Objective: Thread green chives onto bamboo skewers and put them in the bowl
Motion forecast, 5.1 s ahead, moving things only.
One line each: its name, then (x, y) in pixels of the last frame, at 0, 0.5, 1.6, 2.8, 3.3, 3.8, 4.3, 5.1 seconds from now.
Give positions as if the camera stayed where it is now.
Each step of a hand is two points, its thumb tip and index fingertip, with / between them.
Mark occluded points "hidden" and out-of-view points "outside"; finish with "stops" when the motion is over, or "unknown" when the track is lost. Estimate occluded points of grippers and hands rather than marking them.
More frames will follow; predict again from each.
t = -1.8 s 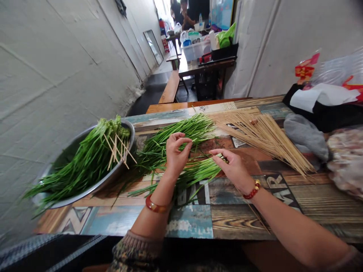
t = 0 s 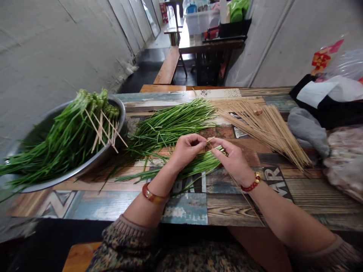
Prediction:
left hand: (210, 144)/(208, 146) (209, 143)/(208, 146) (208, 144)/(208, 146) (205, 144)/(206, 147) (204, 146)/(206, 150) (207, 149)/(209, 152) (205, 144)/(205, 150) (207, 147)/(209, 153)

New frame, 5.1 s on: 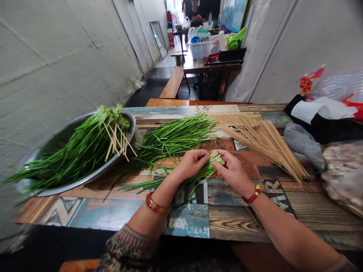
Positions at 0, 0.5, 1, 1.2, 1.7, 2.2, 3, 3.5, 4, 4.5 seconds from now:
green chive stalk: hidden hidden hidden hidden hidden (200, 148) (207, 152) stops
left hand: (210, 158)/(211, 164) (189, 139)/(191, 140) (206, 138)/(206, 138) (205, 129)/(205, 131) (199, 132)/(200, 134) (199, 145)/(202, 148) (208, 154)/(209, 155) (210, 153)/(208, 154) (210, 153)/(208, 155) (209, 153)/(208, 157)

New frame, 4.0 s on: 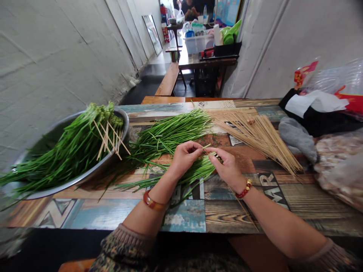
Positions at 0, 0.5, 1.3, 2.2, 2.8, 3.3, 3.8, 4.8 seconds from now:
bamboo skewer threaded with green chives: (203, 168) (204, 168) (204, 168) (200, 169) (200, 169) (199, 168) (198, 168) (196, 169)
green chive stalk: hidden hidden hidden hidden hidden hidden (187, 146) (179, 153)
left hand: (205, 150)/(203, 152) (204, 150)/(203, 154) (206, 155)/(208, 159) (186, 145)/(189, 144) (186, 144)/(187, 145) (189, 145)/(190, 142) (185, 143)/(187, 145) (176, 150)/(176, 150)
right hand: (210, 156)/(204, 151) (210, 156)/(205, 152) (209, 156)/(209, 153) (207, 159)/(207, 157) stops

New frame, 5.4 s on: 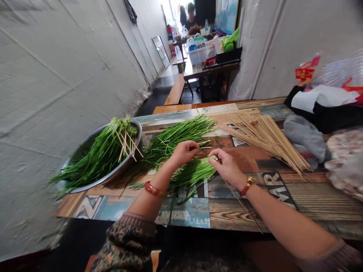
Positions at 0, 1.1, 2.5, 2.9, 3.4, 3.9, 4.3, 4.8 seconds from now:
left hand: (199, 151)/(200, 152) (204, 151)/(204, 155) stops
right hand: (211, 159)/(209, 158) (212, 156)/(208, 151) (212, 157)/(209, 150) stops

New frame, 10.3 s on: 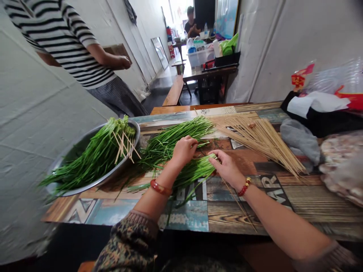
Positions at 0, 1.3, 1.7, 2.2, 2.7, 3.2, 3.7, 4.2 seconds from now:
green chive stalk: hidden hidden hidden (201, 144) (198, 144) (202, 150) stops
left hand: (197, 145)/(199, 145) (190, 140)/(193, 141) (193, 143)/(196, 143) (199, 146)/(200, 148) (198, 146)/(198, 147) (203, 152)/(203, 154) (205, 154)/(206, 155) (205, 154)/(206, 155)

